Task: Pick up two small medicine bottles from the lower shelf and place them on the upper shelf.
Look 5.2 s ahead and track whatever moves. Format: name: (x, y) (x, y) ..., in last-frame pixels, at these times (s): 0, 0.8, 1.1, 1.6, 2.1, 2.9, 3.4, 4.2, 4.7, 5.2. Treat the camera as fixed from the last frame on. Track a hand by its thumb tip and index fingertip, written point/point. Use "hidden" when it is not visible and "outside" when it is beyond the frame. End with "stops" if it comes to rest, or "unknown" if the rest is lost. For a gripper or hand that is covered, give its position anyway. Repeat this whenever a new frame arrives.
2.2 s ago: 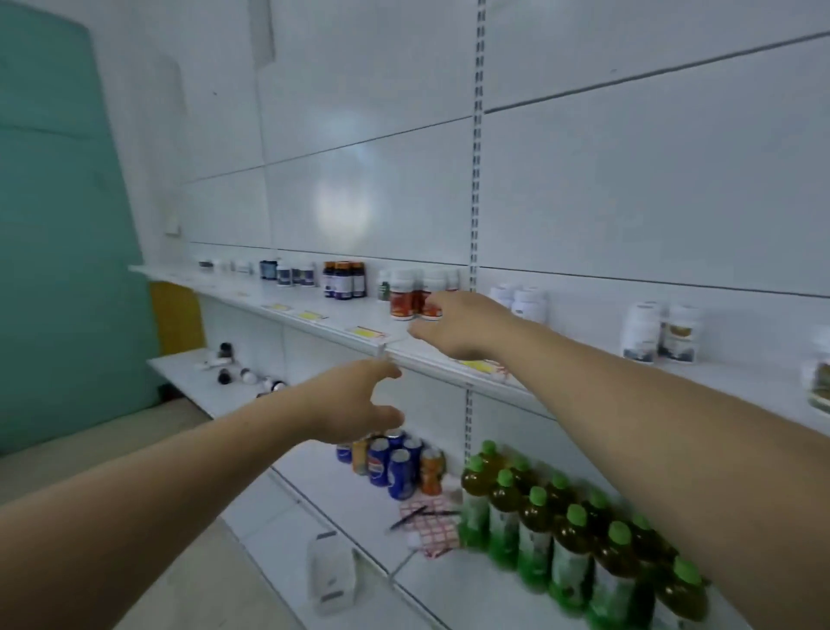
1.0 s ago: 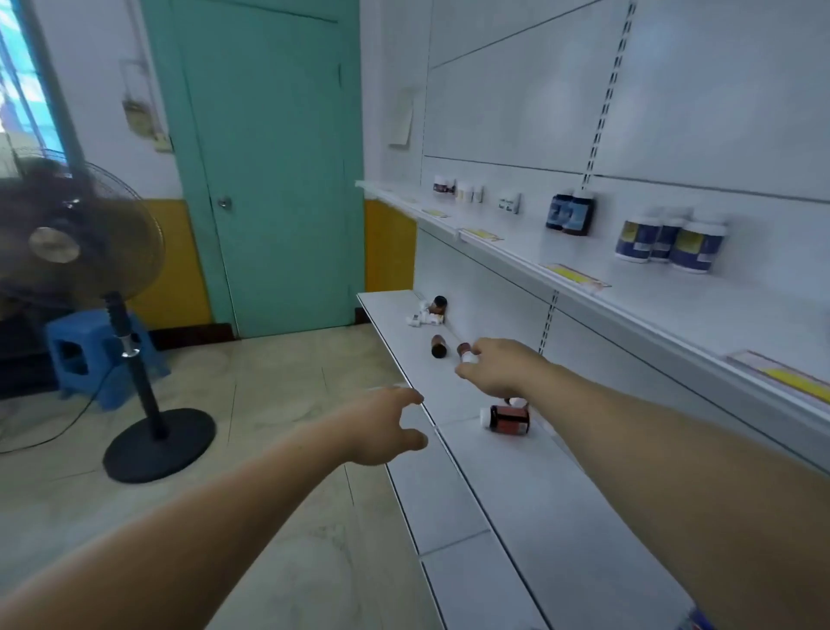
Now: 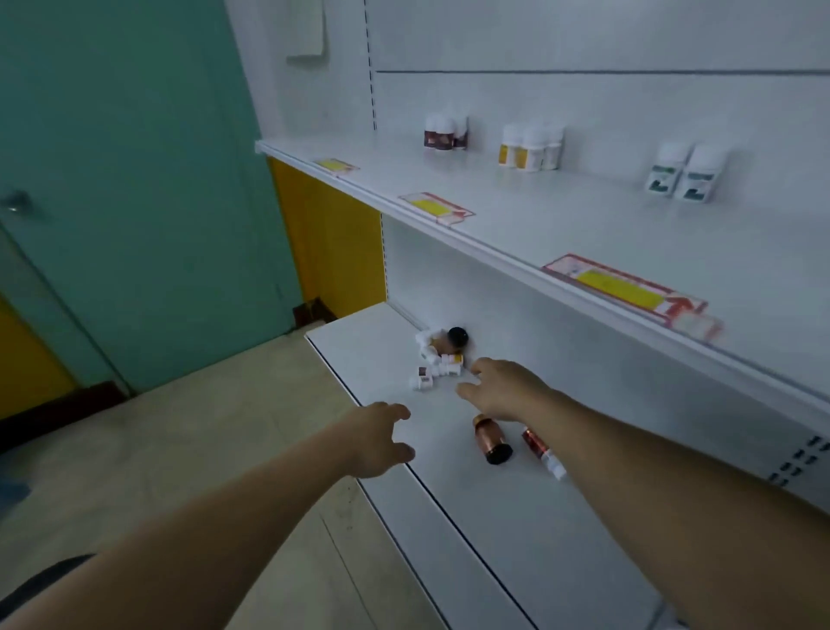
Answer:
small white bottle with yellow label: (421, 383) (421, 383) (416, 380) (339, 332) (213, 265) (371, 177) (459, 155) (500, 149) stops
small white bottle with maroon label: (427, 372) (427, 372) (429, 373) (386, 361) (250, 287) (409, 181) (492, 160) (509, 160) (420, 135) (417, 131)
left hand: (417, 446)/(410, 406) (412, 386)/(413, 366) (411, 378)/(412, 373) (338, 324)/(349, 314) (203, 247)/(233, 229) (373, 179)/(380, 134) (453, 162)/(476, 131) (492, 152)/(505, 126) (381, 149)/(393, 148) (366, 153)/(385, 147)
right hand: (458, 382)/(472, 367) (436, 375)/(437, 359) (434, 376)/(439, 365) (393, 353)/(392, 342) (276, 257)/(265, 248) (411, 171)/(410, 126) (482, 150)/(508, 124) (496, 158)/(524, 129) (406, 135)/(430, 108) (406, 134)/(433, 119)

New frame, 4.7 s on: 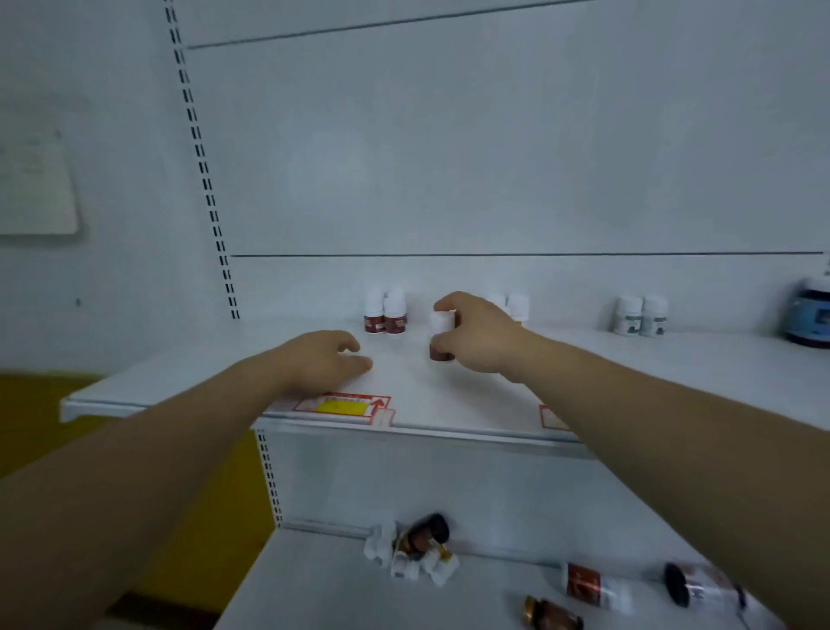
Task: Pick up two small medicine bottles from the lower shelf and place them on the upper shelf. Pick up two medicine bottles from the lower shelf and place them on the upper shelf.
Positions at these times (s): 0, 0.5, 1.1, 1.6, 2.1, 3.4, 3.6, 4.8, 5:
small white bottle with maroon label: (442, 335) (376, 322) (367, 316) (372, 322) stops
amber bottle with gold cap: (552, 616) (552, 616) (552, 616) (552, 616) (552, 616) (558, 621) outside hidden hidden
left hand: (372, 357)/(359, 348) (340, 366)/(339, 348) (339, 366)/(337, 348) (342, 364)/(340, 346) outside/(486, 585) (577, 629)/(537, 593) outside/(550, 614) unknown
right hand: (434, 340)/(434, 303) (370, 329)/(389, 306) (361, 326)/(385, 306) (376, 345)/(407, 322) (511, 514)/(519, 442) (610, 622)/(607, 577) (619, 625)/(617, 600) unknown

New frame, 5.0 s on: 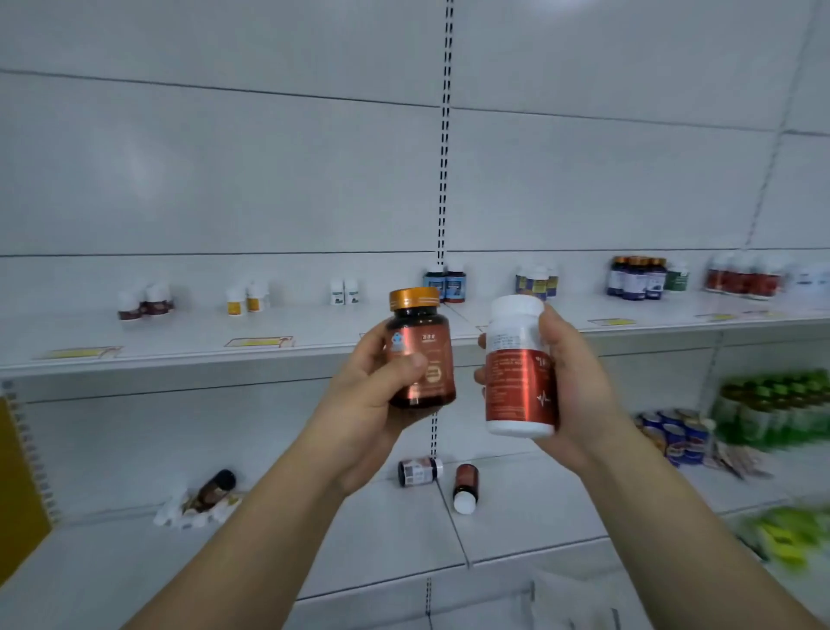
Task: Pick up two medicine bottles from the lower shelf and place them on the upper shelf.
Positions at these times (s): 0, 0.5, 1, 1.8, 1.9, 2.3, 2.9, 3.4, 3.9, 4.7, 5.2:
amber bottle with gold cap: (419, 348) (684, 370) (769, 329) outside outside outside (821, 283) (812, 285) outside outside outside
white bottle with shiny red label: (519, 366) (777, 380) outside outside outside outside (792, 279) (783, 277) hidden hidden hidden
left hand: (443, 371)/(427, 319) (678, 377)/(674, 330) (764, 341)/(775, 305) outside outside outside (817, 293)/(800, 272) (810, 293)/(787, 272) outside/(812, 263) outside outside
right hand: (527, 318)/(498, 303) (791, 339)/(765, 319) outside outside outside outside (792, 277)/(784, 267) (787, 282)/(776, 263) outside/(816, 268) outside outside

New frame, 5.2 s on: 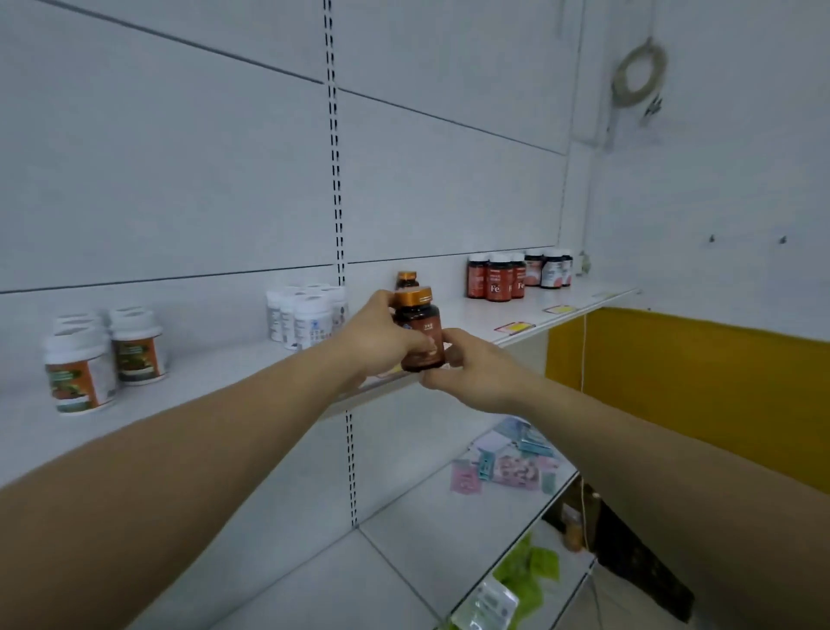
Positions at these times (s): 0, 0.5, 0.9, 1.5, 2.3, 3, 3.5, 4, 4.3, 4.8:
amber bottle with gold cap: (418, 329) (392, 314) (375, 306) (369, 301) hidden hidden hidden hidden hidden hidden
left hand: (432, 342)/(411, 304) (414, 315)/(396, 289) (410, 305)/(386, 282) (409, 305)/(377, 290) (71, 609)/outside unknown
right hand: (419, 372)/(424, 338) (432, 325)/(434, 315) (435, 323)/(427, 313) (435, 324)/(426, 314) outside unknown

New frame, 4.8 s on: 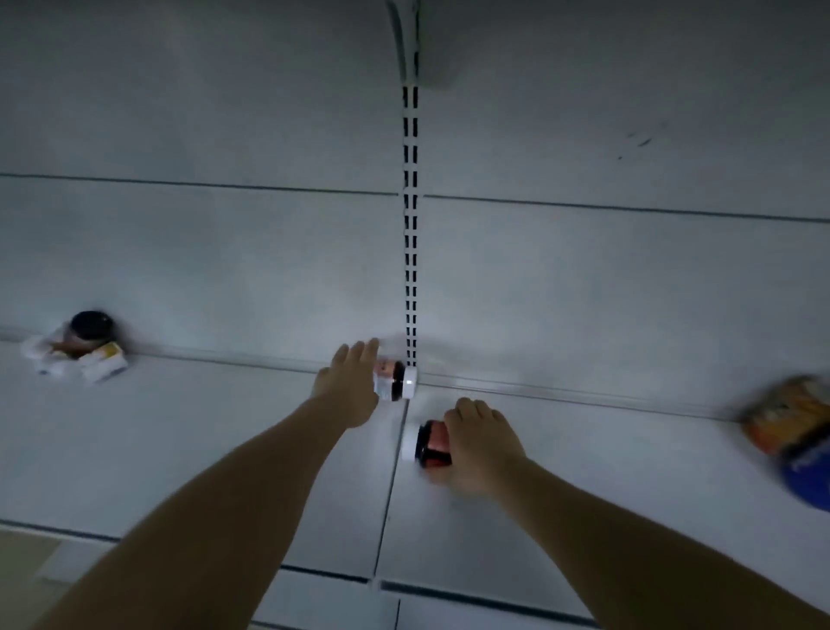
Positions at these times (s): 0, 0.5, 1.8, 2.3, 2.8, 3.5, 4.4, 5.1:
dark bottle with pink and white label: (386, 379) (348, 431) hidden hidden hidden hidden hidden hidden
dark bottle with red Fe label: (438, 444) (462, 461) hidden hidden hidden hidden hidden hidden
left hand: (374, 392)/(370, 333) (359, 427)/(361, 412) unknown
right hand: (426, 463)/(447, 419) (467, 427)/(432, 442) unknown

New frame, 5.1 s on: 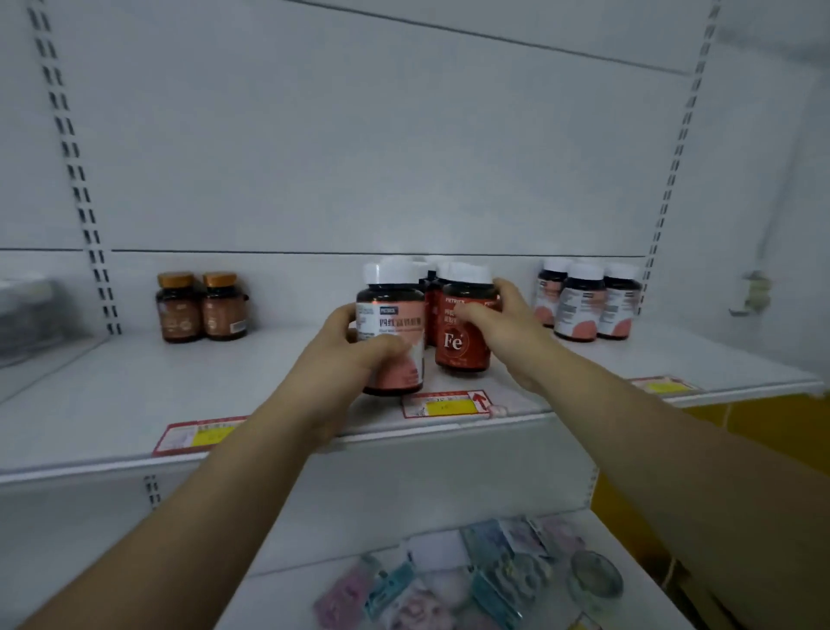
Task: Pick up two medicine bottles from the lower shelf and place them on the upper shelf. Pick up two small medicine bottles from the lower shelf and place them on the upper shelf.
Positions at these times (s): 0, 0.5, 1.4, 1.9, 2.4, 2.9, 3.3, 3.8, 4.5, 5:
dark bottle with pink and white label: (390, 329) (374, 332) (637, 315) (637, 319) (638, 300) (638, 300) hidden hidden hidden hidden
dark bottle with red Fe label: (464, 320) (427, 324) (418, 321) (418, 321) (418, 321) (418, 321) hidden hidden hidden hidden
left hand: (404, 340)/(389, 309) (381, 345)/(366, 317) (643, 330)/(612, 303) (635, 329)/(601, 292) (636, 324)/(580, 282) (461, 393)/(410, 340) outside unknown
right hand: (453, 306)/(472, 280) (411, 325)/(426, 284) (651, 345)/(645, 334) (639, 355)/(625, 336) (653, 343)/(639, 330) (456, 276)/(452, 242) outside unknown

